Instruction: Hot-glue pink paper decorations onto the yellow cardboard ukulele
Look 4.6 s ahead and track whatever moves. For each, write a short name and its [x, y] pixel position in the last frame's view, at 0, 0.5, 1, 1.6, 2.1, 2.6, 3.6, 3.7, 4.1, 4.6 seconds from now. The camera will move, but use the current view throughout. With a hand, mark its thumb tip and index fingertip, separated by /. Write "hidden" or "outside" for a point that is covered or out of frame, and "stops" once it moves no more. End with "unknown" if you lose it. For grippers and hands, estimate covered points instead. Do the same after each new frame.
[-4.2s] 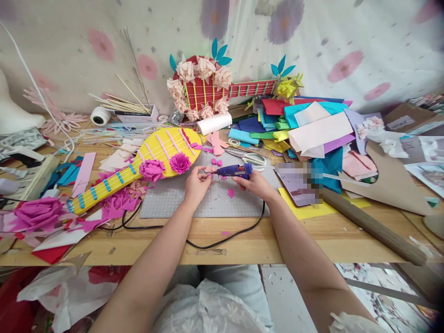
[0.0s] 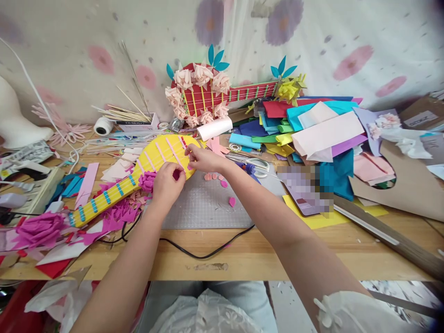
left hand: [181, 172]/[183, 172] [180, 173]/[182, 173] [181, 174]/[182, 173] [181, 173]/[181, 173] [179, 172]/[175, 160] [192, 176]/[190, 165] [210, 189]/[214, 181] stops
right hand: [193, 164]/[185, 157] [188, 165]/[181, 159] [185, 167]/[180, 161] [187, 171]/[179, 163] [187, 170]/[177, 159] [220, 173]/[217, 171] [224, 185]/[222, 178] stops

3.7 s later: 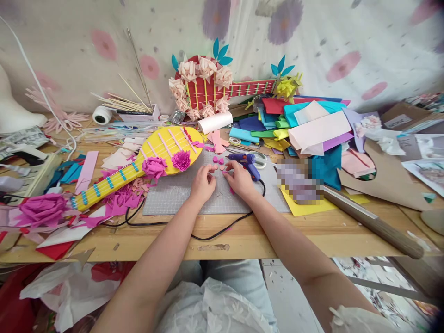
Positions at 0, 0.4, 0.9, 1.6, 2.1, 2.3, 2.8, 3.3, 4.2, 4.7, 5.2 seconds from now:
left hand: [212, 178]/[216, 171] [211, 178]/[215, 172] [210, 178]/[213, 171] [216, 176]/[214, 168] [215, 174]/[211, 167] [214, 174]/[211, 168] [213, 174]/[210, 168] [212, 176]/[212, 169] [218, 174]/[217, 174] [214, 169]/[209, 172] [213, 170]/[209, 172]
right hand: [226, 174]/[224, 167] [226, 175]/[223, 169] [226, 176]/[225, 169] [222, 178]/[217, 167] [219, 172]/[224, 167] [219, 174]/[223, 167] [219, 173]/[225, 167] [220, 172]/[227, 167] [220, 171]/[223, 168] [248, 167]/[255, 165] [237, 169]/[240, 174]

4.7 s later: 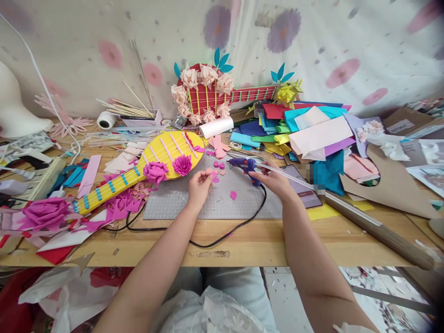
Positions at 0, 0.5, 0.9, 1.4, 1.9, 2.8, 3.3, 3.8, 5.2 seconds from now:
blue hot glue gun: [247, 166] [242, 169] [239, 174] [238, 173] [239, 172] [247, 163] stops
small pink paper petal: [213, 174] [213, 175] [212, 175] [213, 176] [213, 177] [214, 173] [215, 166] [210, 166] [182, 158]
left hand: [215, 174]/[211, 176] [215, 174]/[210, 176] [213, 174]/[209, 177] [213, 174]/[210, 176] [213, 176]/[210, 177] [214, 172]/[211, 173] [216, 169]/[214, 169] [213, 169]/[214, 171] [183, 162]/[178, 145]
right hand: [250, 172]/[257, 169] [238, 174]/[241, 179] [234, 179]/[237, 181] [233, 179]/[235, 180] [233, 179]/[235, 179] [241, 166]/[245, 170] [238, 179]/[250, 183] [210, 167]/[213, 168] [193, 165]/[190, 157]

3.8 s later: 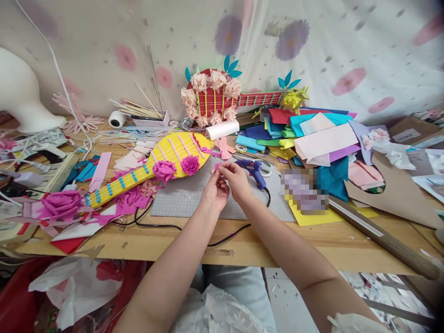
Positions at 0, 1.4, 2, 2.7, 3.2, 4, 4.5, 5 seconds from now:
small pink paper petal: [217, 166] [190, 158] hidden hidden hidden hidden hidden hidden
left hand: [220, 170]/[220, 172] [191, 162]/[186, 146] [191, 161]/[186, 147] [190, 160]/[188, 148] [187, 156]/[189, 144] [209, 184]/[215, 175] [218, 183]/[217, 176] [215, 179]/[215, 180]
right hand: [218, 167]/[220, 168] [200, 166]/[197, 157] [198, 160]/[197, 156] [199, 165]/[195, 156] [214, 158]/[217, 154] [223, 181]/[224, 181] [222, 182]/[223, 179] [253, 176]/[259, 171]

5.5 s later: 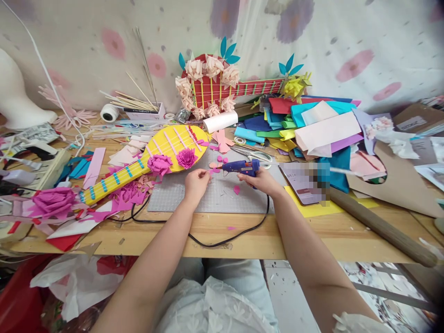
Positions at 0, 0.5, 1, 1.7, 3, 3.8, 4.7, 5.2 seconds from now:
blue hot glue gun: [241, 167] [237, 170] [237, 170] [238, 168] [248, 160] stops
small pink paper petal: [214, 171] [212, 172] [212, 172] [213, 172] [215, 171] [210, 166] [191, 152] hidden
left hand: [209, 173]/[211, 175] [210, 172]/[212, 175] [211, 172]/[212, 175] [211, 173]/[213, 176] [213, 178]/[212, 181] [209, 174]/[209, 162] [195, 156]/[193, 134] [191, 154]/[188, 136]
right hand: [238, 175]/[241, 177] [233, 178]/[234, 177] [233, 178]/[235, 177] [233, 175]/[236, 176] [234, 179]/[238, 173] [213, 173]/[212, 167] [203, 159]/[213, 157] [197, 160]/[205, 157]

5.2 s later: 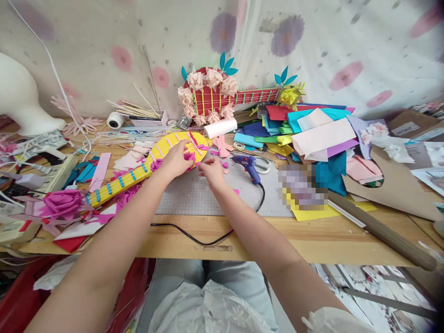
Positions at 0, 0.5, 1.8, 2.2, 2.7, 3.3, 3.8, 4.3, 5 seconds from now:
small pink paper petal: [225, 166] [225, 166] [225, 166] [225, 166] [225, 166] [225, 166] [225, 166] [224, 168] [210, 181]
left hand: [192, 159]/[190, 141] [191, 160]/[190, 142] [192, 159]/[190, 143] [191, 160]/[190, 144] [185, 150]/[184, 136] [180, 142]/[179, 133] [216, 180]/[217, 183] [204, 179]/[205, 184] [206, 181]/[202, 177]
right hand: [198, 164]/[206, 162] [196, 163]/[204, 161] [198, 161]/[203, 161] [198, 166]/[198, 159] [196, 166]/[198, 156] [197, 164]/[201, 155] [226, 173]/[227, 173] [214, 173]/[224, 171] [211, 180]/[219, 175]

